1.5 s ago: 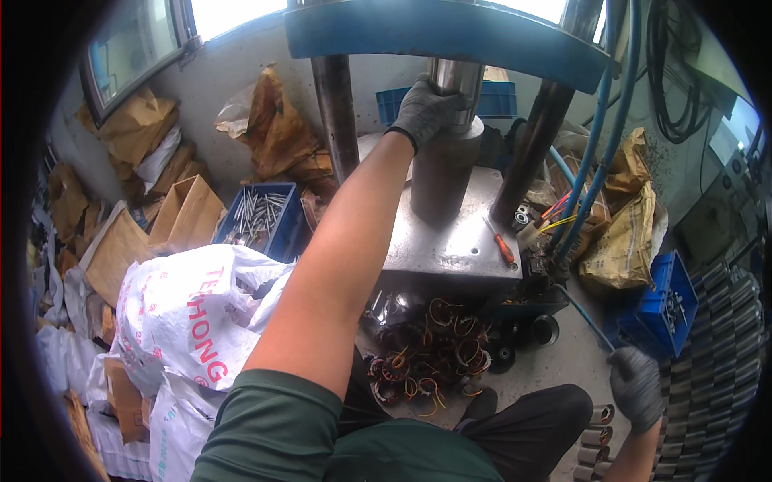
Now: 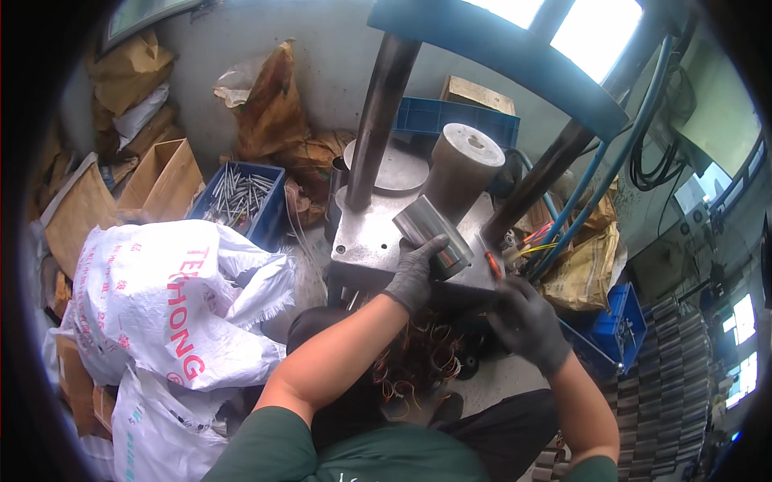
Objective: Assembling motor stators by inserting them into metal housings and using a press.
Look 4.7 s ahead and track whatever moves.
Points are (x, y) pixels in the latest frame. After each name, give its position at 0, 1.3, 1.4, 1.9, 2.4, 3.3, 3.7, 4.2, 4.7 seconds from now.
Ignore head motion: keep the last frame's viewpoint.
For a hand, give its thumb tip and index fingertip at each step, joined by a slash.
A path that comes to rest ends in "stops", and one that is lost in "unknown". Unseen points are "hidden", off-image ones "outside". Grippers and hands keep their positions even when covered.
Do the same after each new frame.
steel housing with fitted stator: (433, 237) (423, 216) (434, 225) (492, 330) (518, 418) (562, 451) (571, 454) stops
left hand: (441, 238)/(430, 229) (435, 223)/(425, 210) (447, 237)/(433, 214) (469, 339)/(494, 299) (412, 353)/(415, 347) (380, 358)/(382, 351) (399, 360)/(406, 349) (439, 321)/(444, 308) (455, 306)/(458, 291)
right hand: (494, 316)/(502, 284) (478, 157)/(507, 142) (484, 178)/(502, 163) (512, 333)/(502, 320) (525, 425)/(519, 426) (566, 451)/(561, 451) (540, 429)/(537, 432) (505, 346)/(507, 343) (396, 346)/(394, 326)

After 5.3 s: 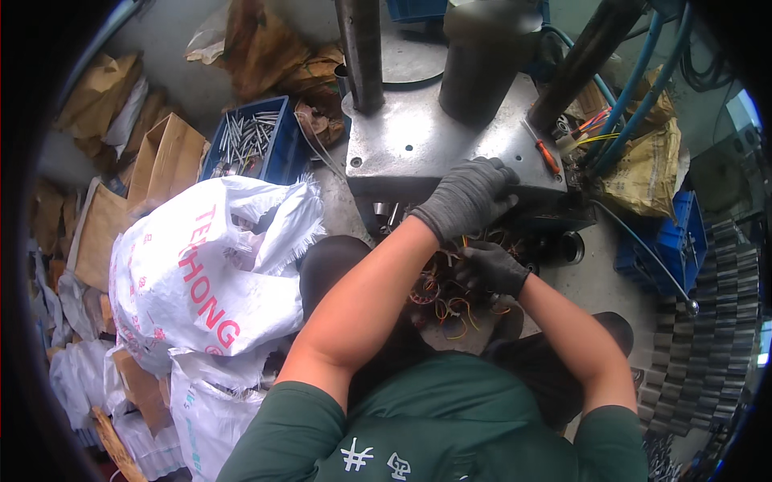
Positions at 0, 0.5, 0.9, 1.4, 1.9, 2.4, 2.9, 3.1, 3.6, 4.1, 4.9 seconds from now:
wound stator with coloured leads: (474, 270) (528, 236) (522, 202) (537, 212) (548, 210) (542, 213) (533, 214) (532, 216) (524, 218) (525, 219) (530, 233)
left hand: (513, 199)/(512, 183) (513, 256)/(513, 208) (517, 215)/(519, 185) (519, 236)/(516, 179) (519, 229)/(532, 194) (523, 238)/(548, 221) (529, 221)/(525, 183) (526, 220)/(522, 187) (517, 220)/(513, 186) (516, 219)/(514, 178) (513, 228)/(510, 196)
right hand: (467, 251)/(459, 255) (555, 230)/(540, 228) (579, 202)/(570, 189) (566, 209)/(535, 197) (562, 223)/(539, 198) (557, 225)/(537, 198) (540, 231)/(528, 202) (541, 231)/(526, 204) (529, 237)/(530, 199) (534, 248)/(530, 199) (527, 247)/(534, 205)

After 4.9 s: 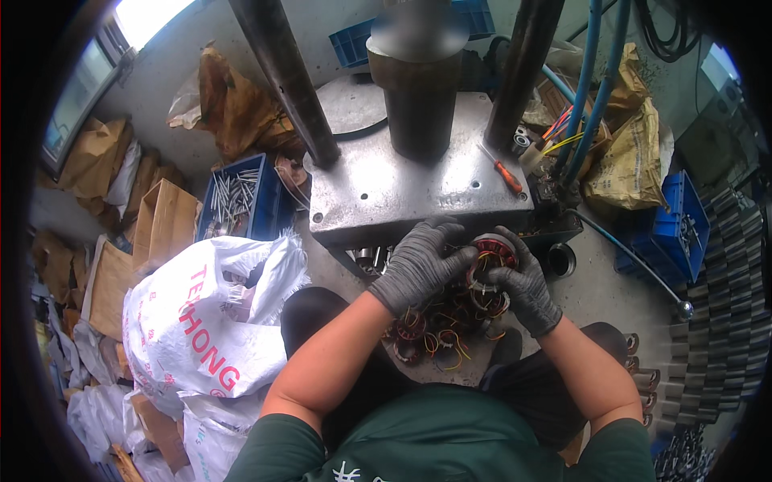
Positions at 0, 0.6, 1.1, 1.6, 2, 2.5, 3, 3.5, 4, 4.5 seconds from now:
wound stator with coloured leads: (491, 261) (501, 252) (493, 248) outside outside outside outside (417, 10) stops
left hand: (470, 259)/(466, 227) (494, 294)/(491, 222) (489, 284)/(483, 203) outside outside outside outside (310, 176)/(316, 173) (343, 373)/(333, 361) (320, 377)/(315, 363)
right hand: (489, 276)/(495, 230) (509, 243)/(492, 230) (530, 213)/(478, 228) (488, 247)/(457, 253) (469, 261)/(445, 252) (460, 276)/(438, 263) (453, 319)/(438, 291) (511, 305)/(506, 264) (509, 307)/(502, 274) (500, 293)/(491, 262)

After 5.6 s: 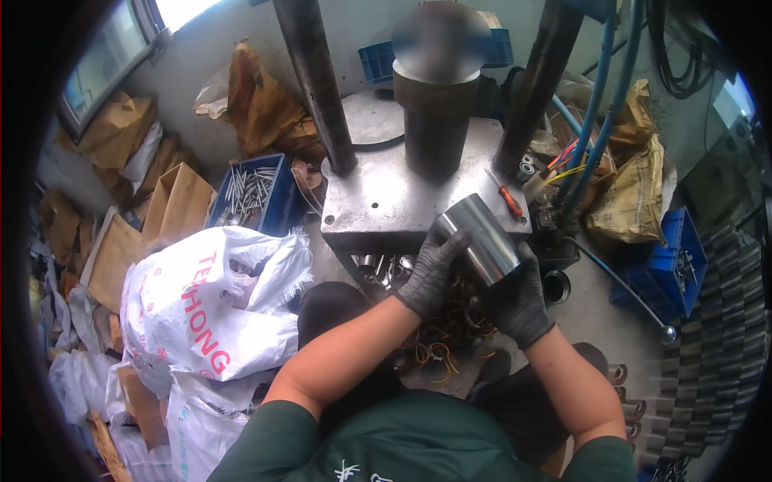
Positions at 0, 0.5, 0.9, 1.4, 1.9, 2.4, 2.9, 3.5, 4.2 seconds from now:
shiny steel housing: (480, 239) (464, 230) (459, 226) (459, 225) (439, 218) (176, 247) hidden hidden hidden
left hand: (466, 231)/(468, 214) (452, 224)/(465, 220) (442, 224)/(459, 213) (441, 230)/(472, 228) (429, 230)/(446, 236) (173, 252)/(179, 246) (261, 301)/(270, 295) (331, 404)/(329, 400) (263, 292)/(255, 243)
right hand: (529, 242)/(477, 243) (471, 274)/(499, 229) (513, 245)/(485, 235) (469, 269)/(497, 230) (483, 282)/(486, 242) (521, 269)/(522, 242) (519, 254)/(514, 241) (510, 269)/(502, 262) (478, 289)/(477, 252)

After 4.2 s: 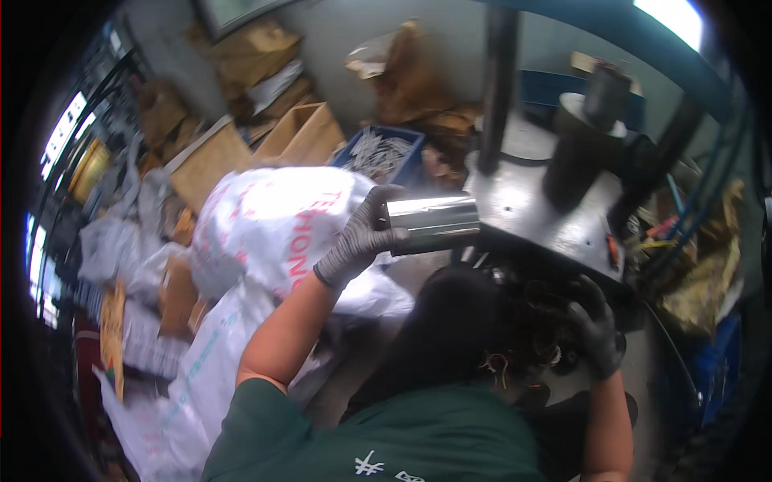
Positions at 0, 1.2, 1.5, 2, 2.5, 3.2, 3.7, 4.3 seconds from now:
shiny steel housing: (433, 224) (566, 250) (568, 253) (581, 255) (584, 296) (569, 302) (200, 182) hidden
left hand: (407, 235)/(407, 193) (561, 247)/(569, 252) (556, 247)/(573, 251) (567, 262)/(557, 238) (565, 335)/(579, 274) (563, 303)/(570, 292) (212, 206)/(224, 194) (389, 338)/(383, 332)
right hand: (571, 308)/(579, 277) (557, 293)/(593, 263) (597, 285)/(565, 274) (595, 290)/(616, 267) (591, 295)/(617, 264) (602, 275)/(601, 265) (629, 275)/(619, 264) (620, 300)/(620, 270)

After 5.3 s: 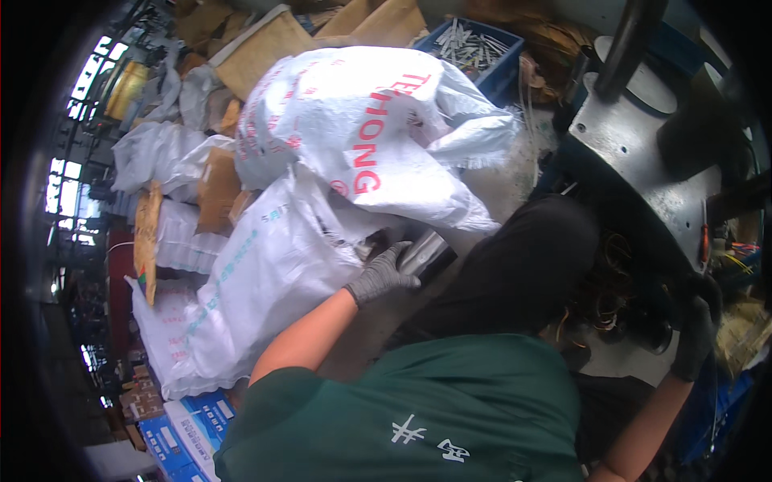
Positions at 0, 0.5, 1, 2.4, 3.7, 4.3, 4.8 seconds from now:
shiny steel housing: (425, 257) (182, 141) hidden hidden hidden hidden hidden
crumpled packing paper: hidden hidden hidden (360, 246) (496, 200) (504, 167) (516, 177)
left hand: (418, 286)/(409, 244) (170, 171)/(185, 165) (406, 246)/(411, 233) (361, 271)/(370, 264) (484, 175)/(489, 168) (428, 222)/(432, 217) (363, 272)/(375, 262)
right hand: (698, 301)/(702, 277) (713, 301)/(713, 277) (668, 309)/(677, 291) (674, 326)/(677, 307) (679, 292)/(683, 275) (516, 152)/(513, 142) (523, 152)/(527, 145)

